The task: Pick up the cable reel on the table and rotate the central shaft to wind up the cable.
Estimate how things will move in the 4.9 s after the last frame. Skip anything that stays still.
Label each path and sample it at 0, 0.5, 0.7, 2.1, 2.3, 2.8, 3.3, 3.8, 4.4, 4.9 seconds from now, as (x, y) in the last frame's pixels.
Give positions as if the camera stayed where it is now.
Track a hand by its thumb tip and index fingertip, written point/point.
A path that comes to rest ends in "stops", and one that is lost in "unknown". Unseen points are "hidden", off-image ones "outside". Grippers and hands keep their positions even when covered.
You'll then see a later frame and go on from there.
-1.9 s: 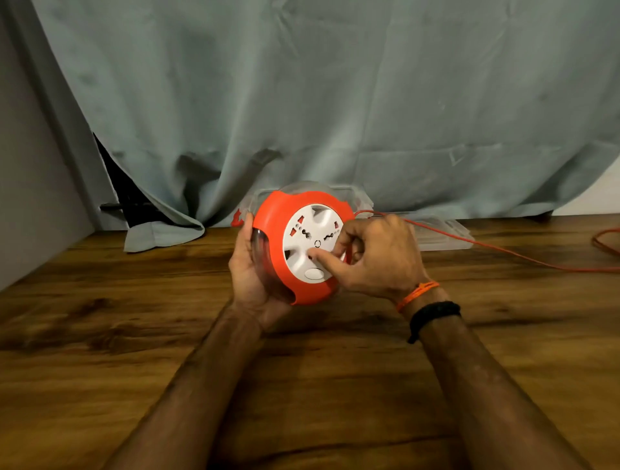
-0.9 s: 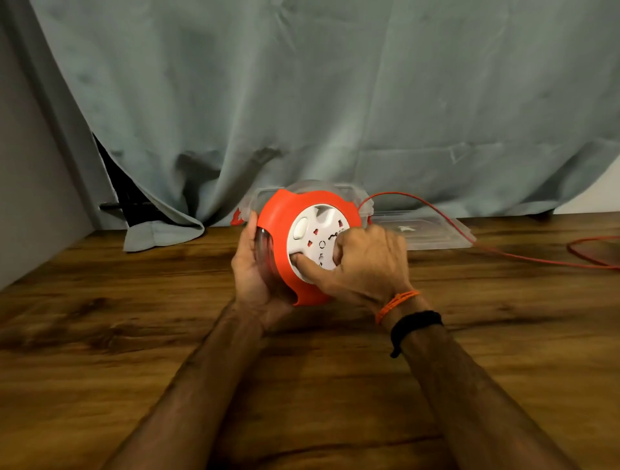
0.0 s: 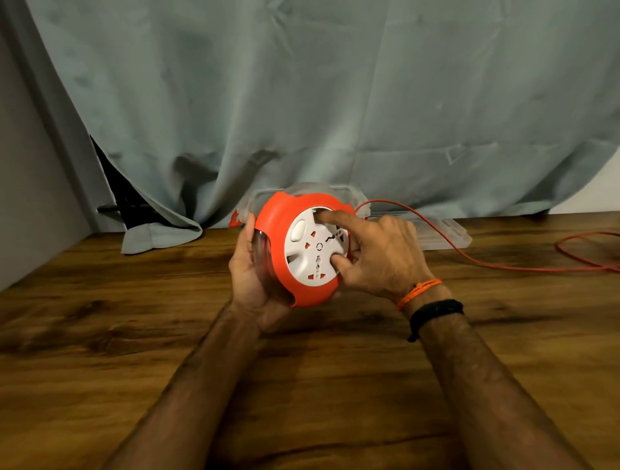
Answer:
right hand: (331, 256)/(316, 209) (287, 250)/(337, 263) (311, 247)/(340, 250) (312, 255)/(337, 247) (337, 254)/(318, 212) (328, 262)/(325, 215) (299, 247)/(337, 257) (333, 258)/(318, 211) (293, 253)/(338, 263) (338, 259)/(321, 212)

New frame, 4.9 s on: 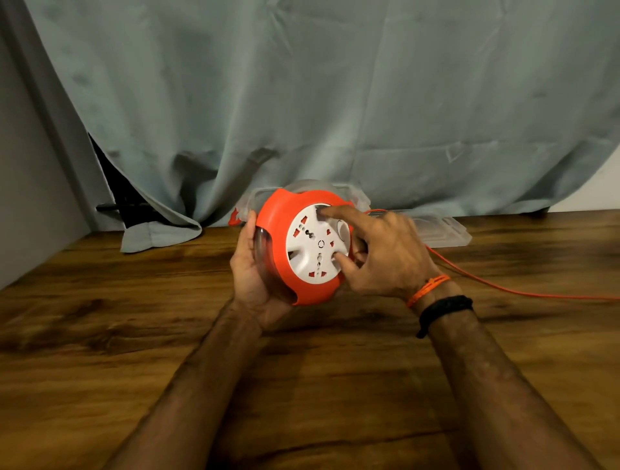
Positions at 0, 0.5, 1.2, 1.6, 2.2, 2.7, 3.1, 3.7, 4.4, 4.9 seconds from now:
right hand: (338, 257)/(321, 209) (315, 270)/(338, 230) (326, 256)/(333, 226) (333, 258)/(322, 209) (295, 253)/(336, 260) (340, 257)/(324, 208) (291, 248)/(334, 253) (339, 256)/(322, 208) (298, 255)/(340, 254) (341, 250)/(328, 211)

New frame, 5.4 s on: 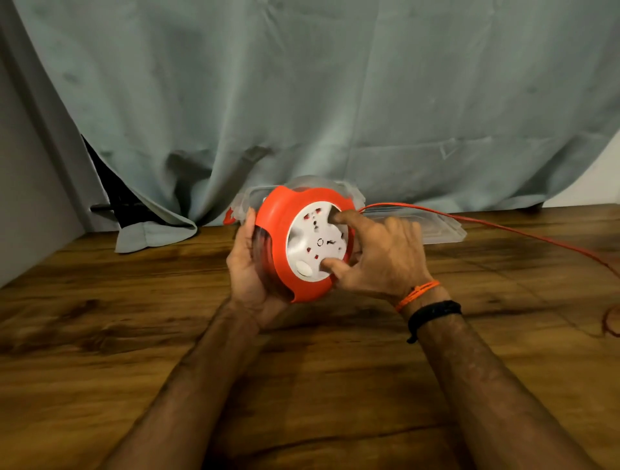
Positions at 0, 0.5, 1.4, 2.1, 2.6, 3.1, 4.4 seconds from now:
right hand: (320, 263)/(332, 218) (304, 251)/(335, 250) (295, 258)/(333, 252) (331, 256)/(315, 206) (302, 261)/(336, 244) (328, 251)/(330, 226) (300, 242)/(332, 259)

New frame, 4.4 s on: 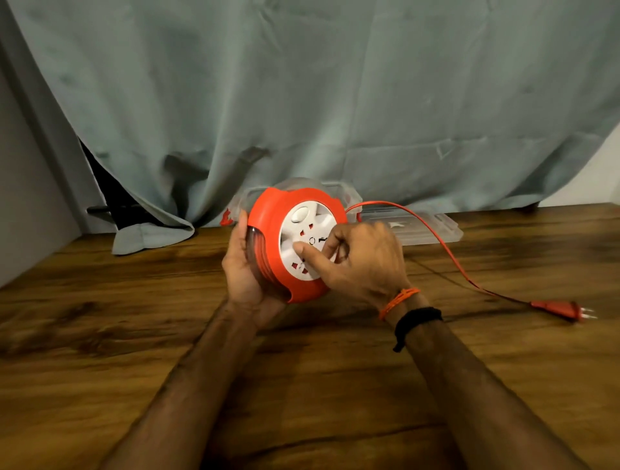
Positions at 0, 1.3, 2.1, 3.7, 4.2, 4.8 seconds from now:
right hand: (297, 242)/(329, 260) (293, 239)/(331, 266) (323, 265)/(331, 219) (316, 267)/(331, 224) (305, 260)/(331, 236) (346, 206)/(353, 235)

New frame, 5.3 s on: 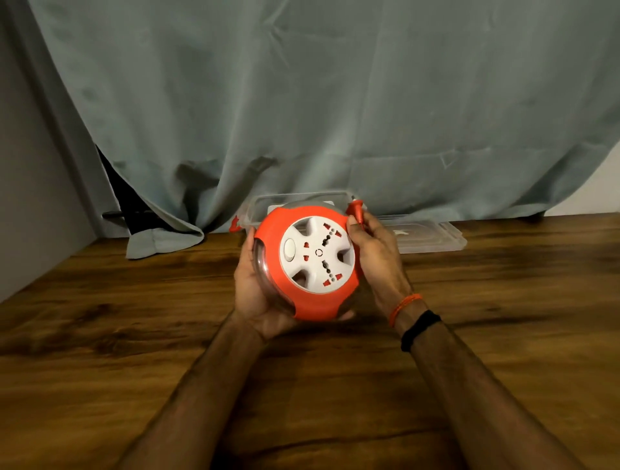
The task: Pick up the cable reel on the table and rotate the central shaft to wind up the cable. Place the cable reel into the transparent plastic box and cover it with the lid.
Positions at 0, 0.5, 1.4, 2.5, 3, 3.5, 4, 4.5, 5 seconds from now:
orange and white cable reel: (308, 260) (276, 288) (170, 343) (185, 340) stops
transparent plastic box: (305, 201) (305, 201) (305, 201) (305, 201) (300, 198) (301, 197) (359, 284) (410, 372) (392, 361)
left hand: (267, 222)/(333, 226) (208, 253)/(267, 266) (114, 353)/(122, 326) (254, 235)/(251, 239) (257, 208)/(240, 212) (263, 209)/(251, 209) (286, 251)/(270, 248) (315, 300)/(285, 290) (242, 252)/(222, 253)
right hand: (348, 219)/(346, 209) (315, 251)/(311, 243) (215, 308)/(225, 293) (352, 229)/(360, 223) (348, 204)/(350, 210) (351, 204)/(344, 204) (419, 252)/(406, 244) (465, 295)/(449, 287) (425, 217)/(436, 207)

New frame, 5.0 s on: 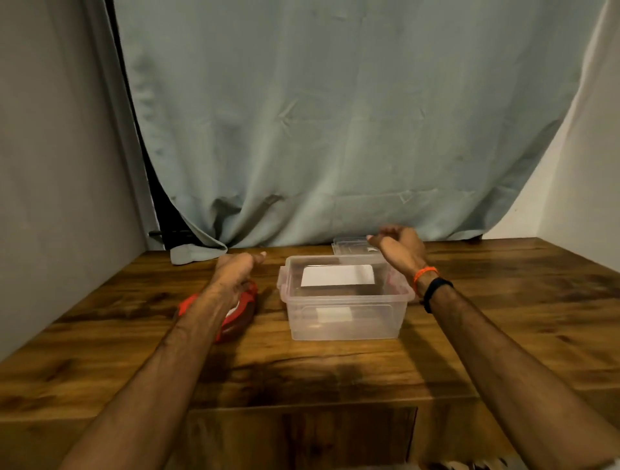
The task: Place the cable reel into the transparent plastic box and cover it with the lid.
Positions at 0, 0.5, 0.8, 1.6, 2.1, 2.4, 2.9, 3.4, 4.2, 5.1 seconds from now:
orange and white cable reel: (232, 312) (232, 312) (216, 314) (223, 250) (329, 247) (334, 276) (332, 296) (332, 297) (328, 307) (328, 307)
transparent plastic lid: (355, 248) (355, 248) (355, 248) (355, 248) (355, 248) (355, 248) (355, 248) (355, 248) (355, 248) (373, 251)
left hand: (267, 253)/(252, 255) (182, 282)/(164, 284) (195, 306)/(179, 304) (194, 255)/(178, 245) (285, 246)/(278, 253) (293, 268)/(286, 269) (291, 268)/(288, 269) (292, 269)/(287, 270) (334, 230)/(328, 237) (352, 237)/(345, 240)
right hand: (365, 235)/(376, 230) (219, 277)/(234, 266) (227, 301)/(248, 283) (228, 235)/(248, 220) (335, 230)/(347, 210) (340, 264)/(352, 241) (343, 288)/(343, 276) (350, 290)/(355, 289) (398, 238)/(406, 236) (403, 241)/(407, 243)

